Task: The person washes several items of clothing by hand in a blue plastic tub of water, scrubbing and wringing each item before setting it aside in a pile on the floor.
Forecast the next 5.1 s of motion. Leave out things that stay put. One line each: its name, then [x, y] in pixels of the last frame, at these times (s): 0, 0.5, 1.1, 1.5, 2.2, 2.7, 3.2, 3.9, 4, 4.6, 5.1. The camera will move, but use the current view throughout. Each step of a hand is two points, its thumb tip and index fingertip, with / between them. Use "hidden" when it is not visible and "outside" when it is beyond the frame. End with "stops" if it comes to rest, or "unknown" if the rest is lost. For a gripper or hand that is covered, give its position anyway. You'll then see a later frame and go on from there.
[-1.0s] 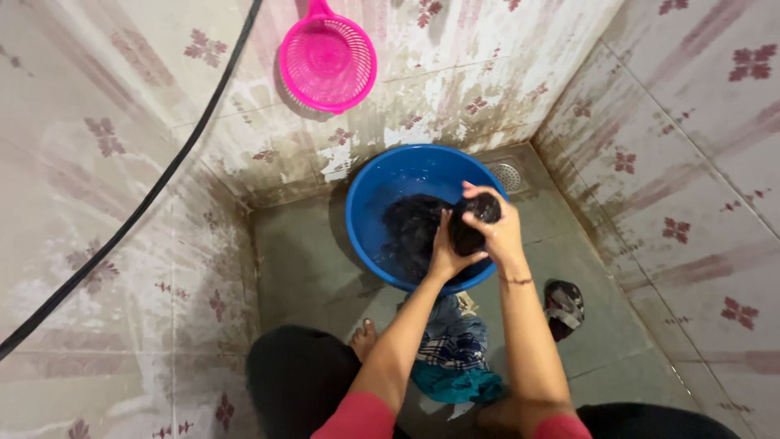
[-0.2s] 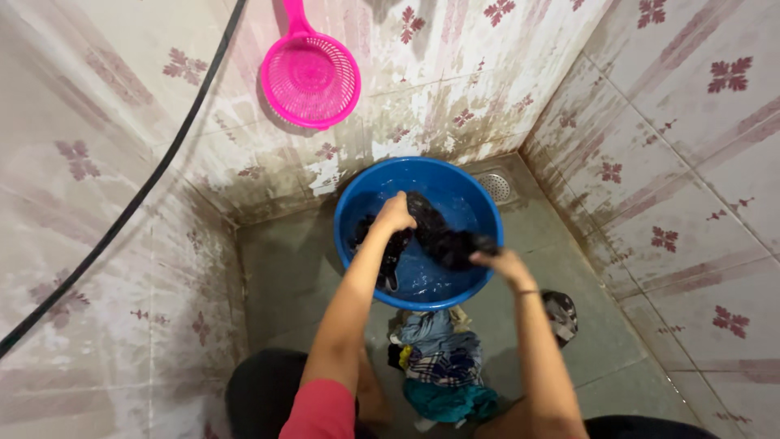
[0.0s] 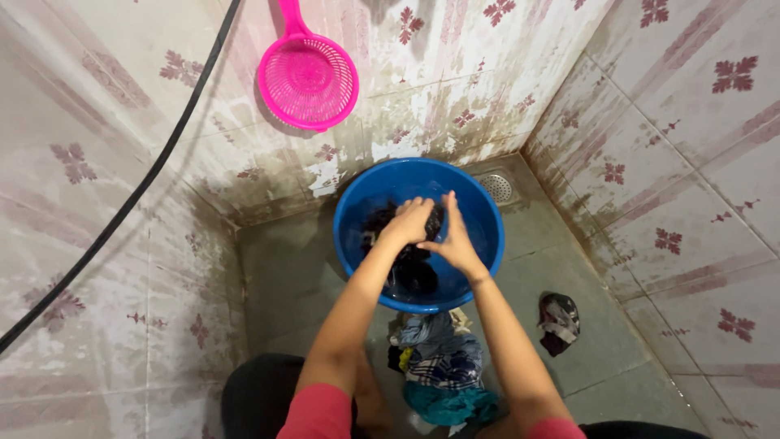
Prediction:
wet black garment: [408, 248] [422, 261] [407, 259] [421, 252] [416, 228] [435, 239] [433, 251] [427, 243] [436, 245] [429, 263] [433, 231]
left hand: [422, 234]/[426, 205] [407, 262]/[405, 224] [400, 259]/[398, 231] [406, 252]/[384, 226] [407, 250]/[390, 243] [412, 232]/[409, 225] [405, 237]/[409, 244] [407, 225]/[419, 222] [397, 224]/[409, 219] [401, 237]/[421, 236] [393, 236]/[393, 245]
right hand: [425, 245]/[456, 197] [445, 250]/[448, 235] [425, 253]/[432, 243] [437, 215]/[443, 208] [427, 205]/[433, 193] [411, 269]/[410, 246] [420, 270]/[420, 260] [456, 242]/[454, 232] [482, 252]/[478, 243] [467, 254]/[453, 244] [450, 205]/[449, 193]

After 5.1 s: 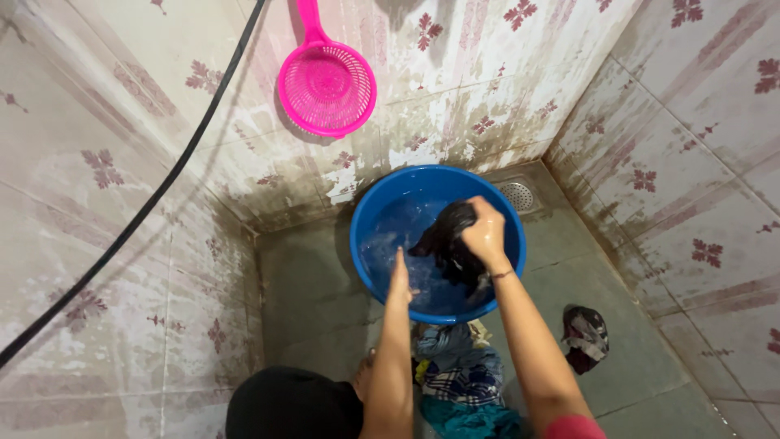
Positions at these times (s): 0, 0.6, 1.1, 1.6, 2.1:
wet black garment: [451, 244] [448, 273] [459, 259] [426, 239] [459, 235]
left hand: [408, 247]/[408, 256] [382, 246]/[413, 223] [439, 211]/[460, 238] [432, 232]/[457, 235] [427, 199]/[435, 190]
right hand: [469, 217]/[468, 205] [499, 284]/[496, 278] [487, 204]/[488, 199] [441, 248]/[443, 236] [497, 254]/[489, 245]

